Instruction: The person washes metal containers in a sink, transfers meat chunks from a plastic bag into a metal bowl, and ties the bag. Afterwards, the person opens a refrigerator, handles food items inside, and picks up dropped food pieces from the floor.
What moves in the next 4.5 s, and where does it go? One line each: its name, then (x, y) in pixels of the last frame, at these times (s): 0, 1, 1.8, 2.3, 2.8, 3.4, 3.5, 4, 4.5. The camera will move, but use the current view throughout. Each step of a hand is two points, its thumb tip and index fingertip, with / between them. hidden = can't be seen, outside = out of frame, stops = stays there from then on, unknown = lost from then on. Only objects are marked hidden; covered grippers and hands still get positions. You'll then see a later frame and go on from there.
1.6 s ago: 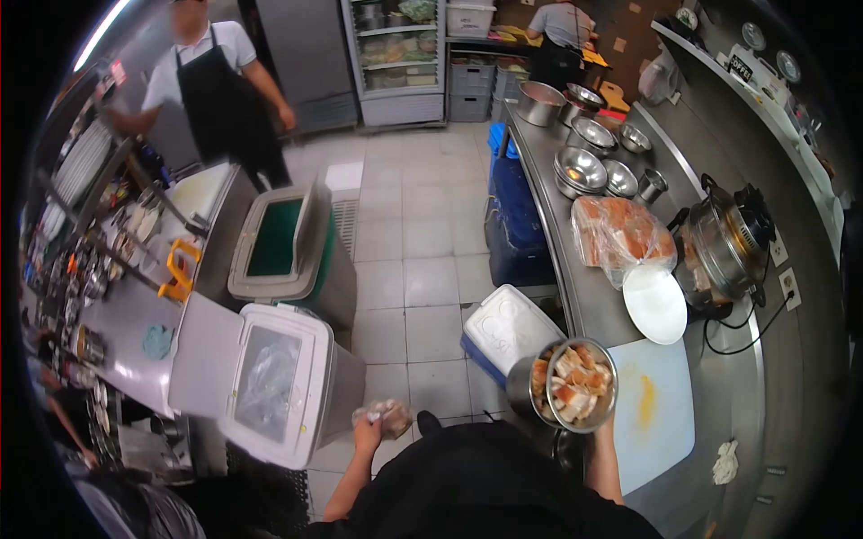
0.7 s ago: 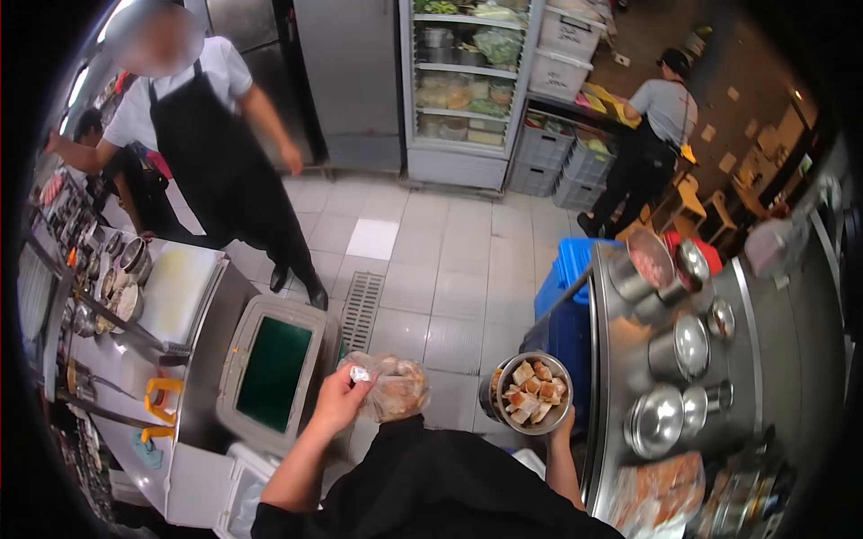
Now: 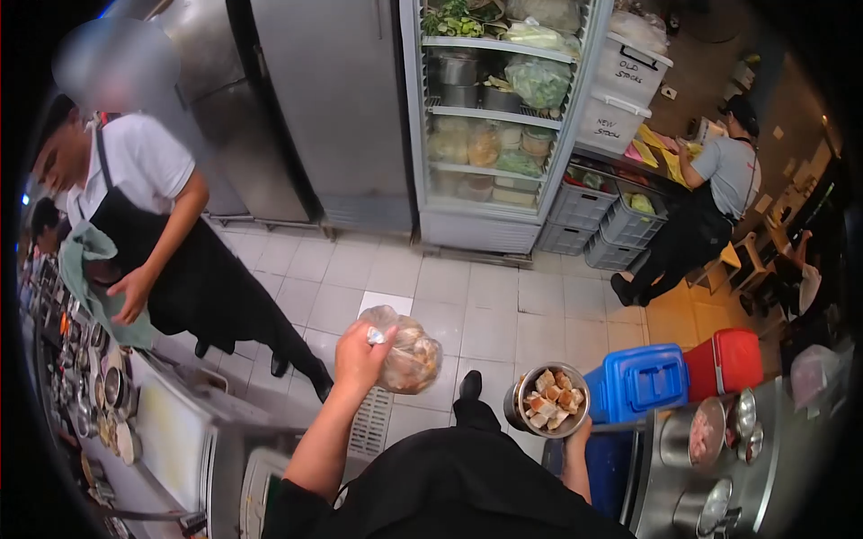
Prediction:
clear plastic bag of meat: (406, 356) (368, 81) (358, 72) (294, 136) (320, 177) (328, 229) (327, 234) (325, 196) (388, 141)
shallow steel bowl of meat chunks: (553, 400) (491, 210) (464, 173) (445, 165) (418, 162) (398, 163) (397, 159) (412, 165) (426, 182)
deep steel pot of meat chunks: (515, 403) (462, 212) hidden hidden (402, 177) hidden hidden hidden (406, 189)
steel refrigerator door: (337, 108) (337, 108) (322, 61) (245, 121) (236, 147) (252, 131) stops
left hand: (395, 326)/(376, 336) (374, 52)/(368, 49) (358, 36)/(349, 40) (278, 115)/(270, 120) (306, 168)/(302, 173) (321, 227)/(312, 234) (322, 230)/(310, 237) (320, 197)/(318, 202) (379, 141)/(380, 143)
right hand: (578, 402)/(571, 397) (504, 209)/(505, 211) (479, 168)/(478, 174) (457, 158)/(457, 162) (426, 154)/(426, 158) (409, 155)/(409, 157) (407, 151)/(408, 153) (421, 158)/(422, 160) (434, 176)/(437, 179)

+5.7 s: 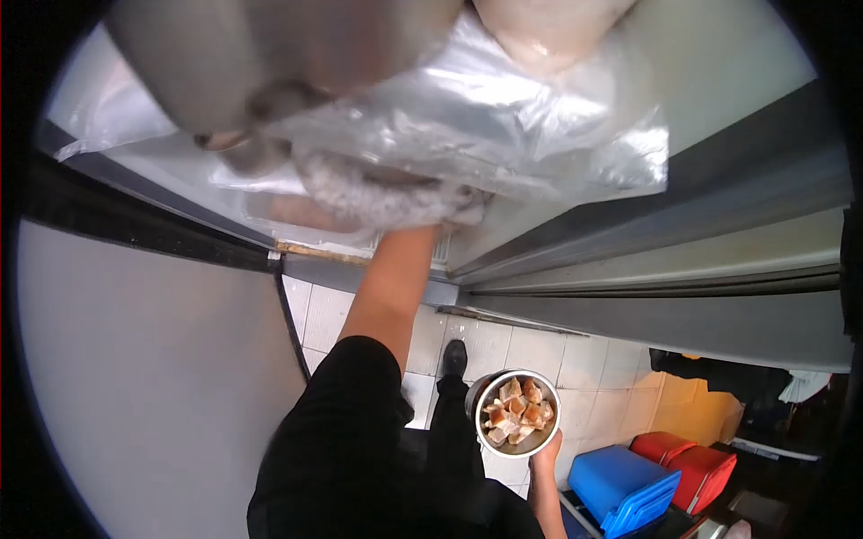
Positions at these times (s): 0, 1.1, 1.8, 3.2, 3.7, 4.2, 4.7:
shallow steel bowl of meat chunks: (518, 414) (507, 398) (539, 450) (514, 406) (516, 404) (508, 393) (512, 395)
deep steel pot of meat chunks: (475, 402) hidden (534, 480) (467, 442) (469, 434) (464, 423) (460, 413)
small steel container of pale sliced food: (247, 148) (247, 148) (247, 148) (247, 148) (247, 148) (247, 148) (331, 188)
left hand: (459, 177)/(452, 164) (432, 316)/(424, 318) (490, 488)/(510, 439) (447, 416)/(466, 393) (417, 387)/(423, 371) (362, 351)/(341, 336) (347, 202)/(320, 192)
right hand: (538, 414)/(538, 406) (529, 404)/(527, 397) (584, 437)/(578, 423) (519, 453)/(529, 407) (521, 448)/(533, 403) (514, 430)/(527, 396) (507, 438)/(523, 403)

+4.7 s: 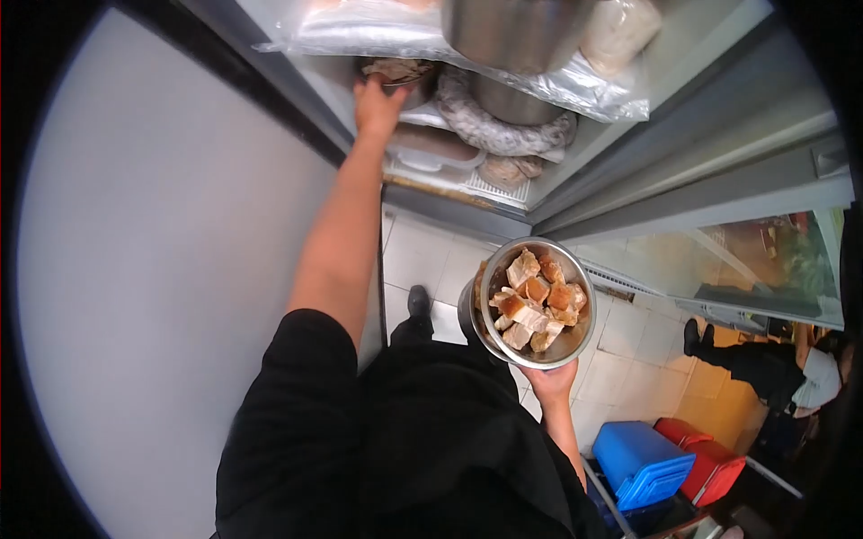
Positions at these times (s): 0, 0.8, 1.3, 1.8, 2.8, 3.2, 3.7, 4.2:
shallow steel bowl of meat chunks: (537, 302) (550, 306) (550, 311) (515, 172) hidden hidden (534, 262) (558, 239)
deep steel pot of meat chunks: (473, 307) (493, 301) (495, 304) (408, 270) (454, 177) (456, 178) (454, 180) (436, 187)
small steel container of pale sliced food: (398, 80) (507, 175) (519, 162) hidden hidden hidden hidden hidden
left hand: (408, 85)/(386, 76) (499, 200)/(480, 193) (515, 141)/(508, 128) (429, 169)/(461, 172) (502, 179)/(523, 162) (504, 188)/(526, 174) (523, 214)/(543, 223) (521, 201)/(548, 206)
right hand: (518, 353)/(549, 321) (517, 351)/(555, 329) (512, 354)/(551, 338) (414, 335)/(454, 325) (484, 226)/(505, 199) (488, 227)/(506, 200) (484, 226)/(502, 199) (458, 238)/(477, 215)

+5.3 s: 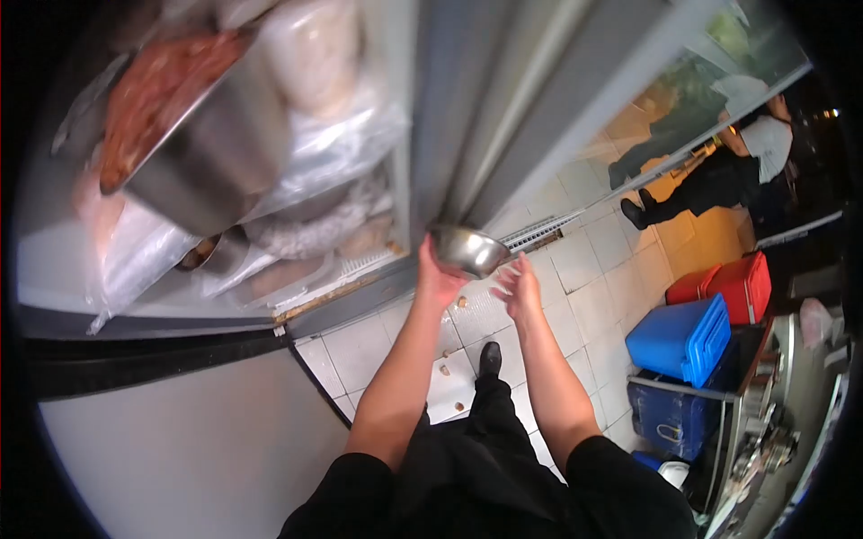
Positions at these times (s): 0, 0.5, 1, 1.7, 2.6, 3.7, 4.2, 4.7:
shallow steel bowl of meat chunks: (468, 251) (462, 258) (454, 266) (455, 301) (374, 389) (389, 410) (363, 426) (347, 414)
small brown meat chunk: (458, 406) (458, 406) (458, 406) (458, 406) (458, 406) (458, 406) (458, 406) (454, 385)
left hand: (427, 231)/(459, 228) (429, 232)/(450, 230) (421, 233)/(443, 229) (442, 250)/(454, 250) (358, 401)/(356, 401) (372, 421)/(372, 416) (347, 434)/(345, 430) (333, 423)/(334, 428)
right hand: (513, 250)/(502, 252) (492, 243)/(485, 242) (478, 249)/(473, 248) (475, 271)/(477, 267) (391, 262)/(388, 245) (422, 364)/(416, 356) (451, 405)/(454, 397) (445, 388)/(448, 383)

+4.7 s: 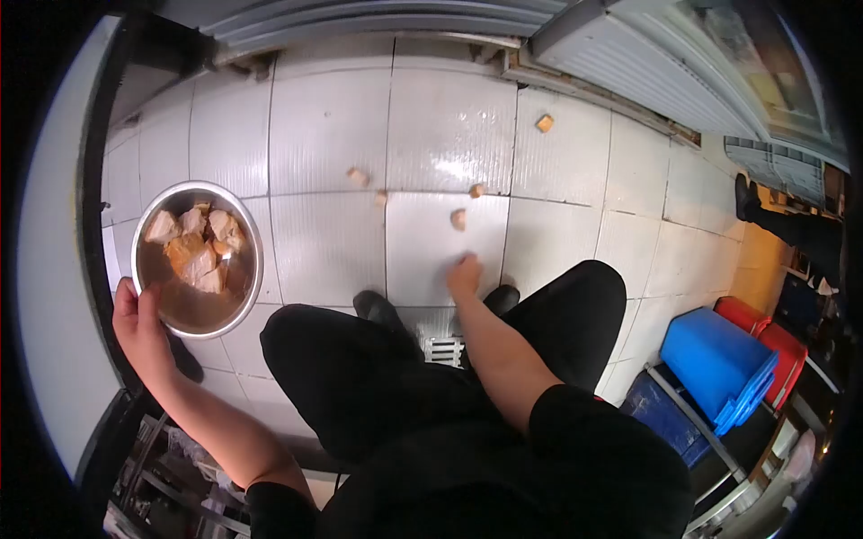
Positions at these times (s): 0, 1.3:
shallow steel bowl of meat chunks: (197, 259) (268, 222)
pale meat chunk: (458, 218) (420, 203)
small browned meat chunk: (476, 190) (432, 200)
left hand: (149, 279)/(148, 296) (224, 229)/(218, 243)
right hand: (456, 259)/(465, 252) (422, 219)/(413, 206)

